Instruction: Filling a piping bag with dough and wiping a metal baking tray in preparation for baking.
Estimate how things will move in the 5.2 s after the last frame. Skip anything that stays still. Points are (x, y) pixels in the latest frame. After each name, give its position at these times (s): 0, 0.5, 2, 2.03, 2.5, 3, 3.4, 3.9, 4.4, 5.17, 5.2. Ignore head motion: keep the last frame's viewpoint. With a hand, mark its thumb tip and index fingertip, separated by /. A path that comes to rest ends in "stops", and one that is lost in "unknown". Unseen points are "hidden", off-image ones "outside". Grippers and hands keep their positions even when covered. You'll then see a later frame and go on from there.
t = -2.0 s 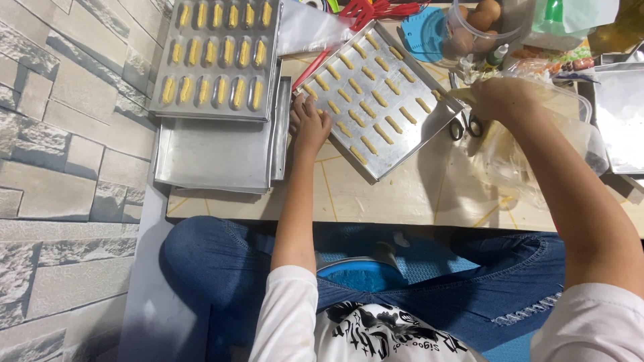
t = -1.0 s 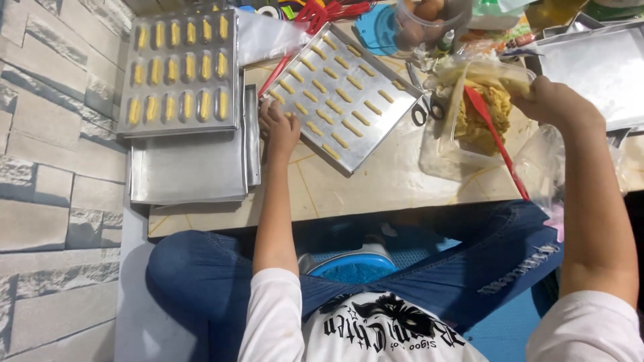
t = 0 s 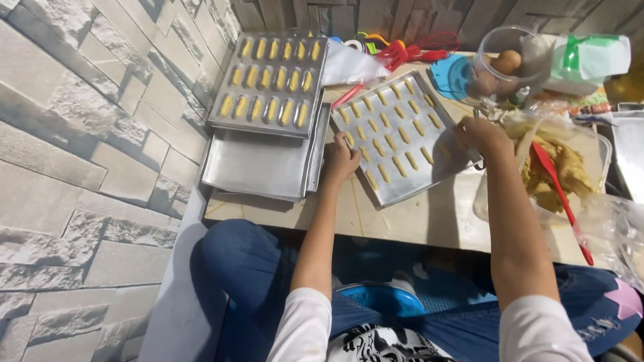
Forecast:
flat metal tray with piped dough strips: (401, 138) (400, 145) (371, 66) (372, 65) (373, 66) (365, 74) (358, 63) (355, 71) (355, 60) (349, 75) (349, 75)
metal mold tray with dough-filled oval cavities: (272, 80) (272, 80) (271, 75) (270, 75) (266, 75) (260, 81) (233, 99) (219, 121) (218, 121) (212, 120) (211, 119)
left hand: (353, 152)/(345, 137) (353, 146)/(344, 134) (250, 118)/(252, 125) (250, 118)/(251, 125) (243, 120)/(242, 125) (239, 115)/(250, 121) (207, 149)/(220, 152) (190, 181)/(206, 182) (188, 186)/(204, 185) (184, 185)/(202, 180) (184, 185)/(202, 179)
right hand: (456, 131)/(460, 129) (452, 166)/(454, 163) (412, 105)/(416, 93) (412, 104)/(416, 91) (412, 103)/(417, 89) (409, 107)/(412, 94) (406, 99)/(408, 86) (403, 100)/(407, 84) (409, 82)/(408, 72) (360, 129)/(358, 107) (352, 139)/(347, 115)

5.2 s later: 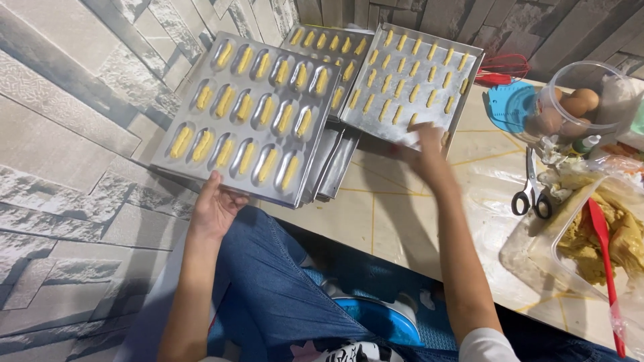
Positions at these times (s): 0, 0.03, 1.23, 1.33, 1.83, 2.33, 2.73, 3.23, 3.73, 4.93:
metal mold tray with dough-filled oval cavities: (254, 111) (253, 110) (270, 151) (269, 151) (262, 149) (262, 149) (262, 153) (264, 155) (267, 160) (278, 161)
empty metal baking tray: (321, 161) (321, 161) hidden hidden (320, 194) (306, 220) (296, 231) (297, 241) (365, 265) (406, 238)
left hand: (213, 172)/(231, 170) (213, 172)/(232, 170) (227, 198)/(240, 202) (225, 196)/(239, 199) (221, 193)/(235, 198) (219, 193)/(233, 200) (217, 191)/(229, 198) (220, 192)/(230, 200) (232, 209)/(239, 203) (247, 204)/(263, 190)
right hand: (403, 151)/(406, 128) (391, 158)/(392, 133) (313, 208)/(307, 199) (311, 210)/(305, 199) (323, 234)/(323, 227) (321, 258)/(318, 252) (342, 276)/(336, 272) (357, 300)/(356, 295) (461, 344)/(462, 335) (445, 339)/(446, 332)

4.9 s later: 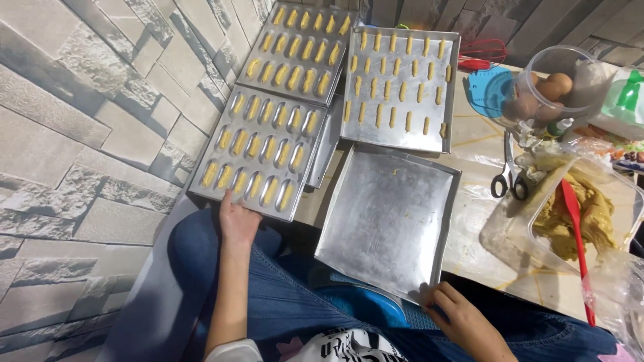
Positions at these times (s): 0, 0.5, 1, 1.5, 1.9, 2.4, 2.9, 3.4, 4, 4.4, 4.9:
flat metal tray with piped dough strips: (401, 89) (401, 89) (401, 89) (401, 89) (386, 81) (359, 65) (279, 69) (313, 61) (293, 63) (302, 71) (302, 71)
empty metal baking tray: (388, 219) (385, 213) (383, 211) (381, 211) (372, 207) (373, 201) (374, 197) (374, 197) (374, 197) (374, 197) (383, 205)
left hand: (229, 191)/(246, 178) (239, 200)/(256, 188) (321, 250)/(311, 237) (321, 250)/(324, 242) (311, 244)/(302, 226) (315, 245)/(308, 229) (290, 255)/(287, 234) (285, 256)/(287, 238) (287, 254)/(292, 241) (293, 254)/(298, 241) (336, 267)/(334, 229)
right hand: (428, 314)/(428, 307) (419, 300)/(419, 294) (416, 300)/(414, 284) (395, 161)/(382, 163) (397, 135)/(388, 149) (372, 129)/(366, 127) (282, 130)/(273, 134) (321, 117)/(315, 117) (278, 106)/(267, 110) (269, 117)/(255, 118) (413, 200)/(405, 192)

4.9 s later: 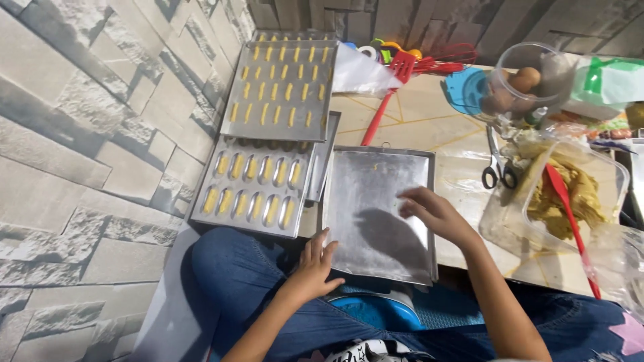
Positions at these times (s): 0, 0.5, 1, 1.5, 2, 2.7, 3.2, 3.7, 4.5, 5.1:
empty metal baking tray: (379, 212) (409, 178) (424, 186) (447, 188) (435, 192) (435, 191) (434, 197) (433, 192) (428, 191) (422, 194)
white paper tissue: hidden hidden hidden hidden hidden hidden hidden hidden (425, 146) (415, 158)
left hand: (341, 280)/(335, 242) (376, 244)/(369, 207) (377, 221)/(376, 198) (397, 160)/(389, 141) (391, 146)/(396, 125) (387, 133)/(390, 120) (385, 133)/(387, 128) (389, 129)/(390, 125) (386, 131)/(394, 122) (383, 134)/(388, 127)
right hand: (408, 204)/(399, 198) (472, 249)/(466, 239) (487, 257)/(491, 241) (491, 260)/(488, 247) (482, 197)/(480, 192) (514, 138)/(511, 134) (629, 123)/outside unknown

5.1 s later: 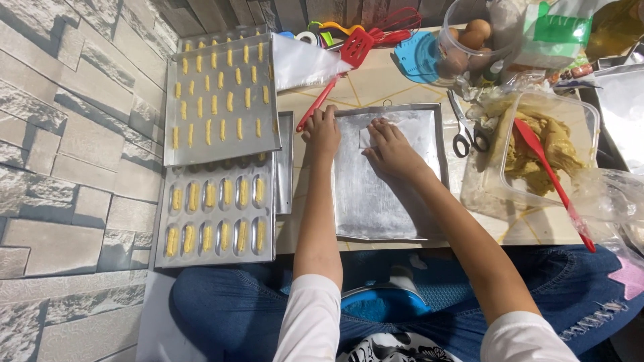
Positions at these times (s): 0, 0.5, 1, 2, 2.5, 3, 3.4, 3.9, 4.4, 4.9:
white paper tissue: (369, 140) (373, 159) (381, 180) (438, 178) (413, 132) (415, 130) (413, 122) (411, 116) (404, 143) (405, 172)
right hand: (363, 151)/(370, 126) (363, 176)/(366, 148) (376, 200)/(375, 171) (440, 181)/(430, 171) (415, 127)/(408, 117) (417, 137)/(404, 127) (418, 140)/(404, 117) (409, 138)/(400, 115) (412, 161)/(396, 143) (419, 190)/(398, 174)

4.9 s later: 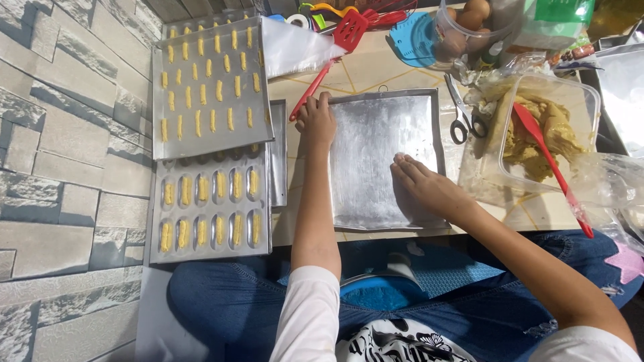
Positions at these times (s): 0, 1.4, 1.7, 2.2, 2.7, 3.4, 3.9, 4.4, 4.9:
white paper tissue: (399, 160) (426, 156) (424, 107) (419, 110) (425, 135) (408, 160) (390, 173) (358, 108) (334, 142)
right hand: (415, 178)/(393, 162) (444, 155)/(425, 146) (431, 111)/(424, 105) (433, 118)/(417, 117) (439, 151)/(422, 143) (422, 176)/(403, 167) (401, 176)/(391, 171) (365, 112)/(354, 106) (352, 148)/(335, 145)

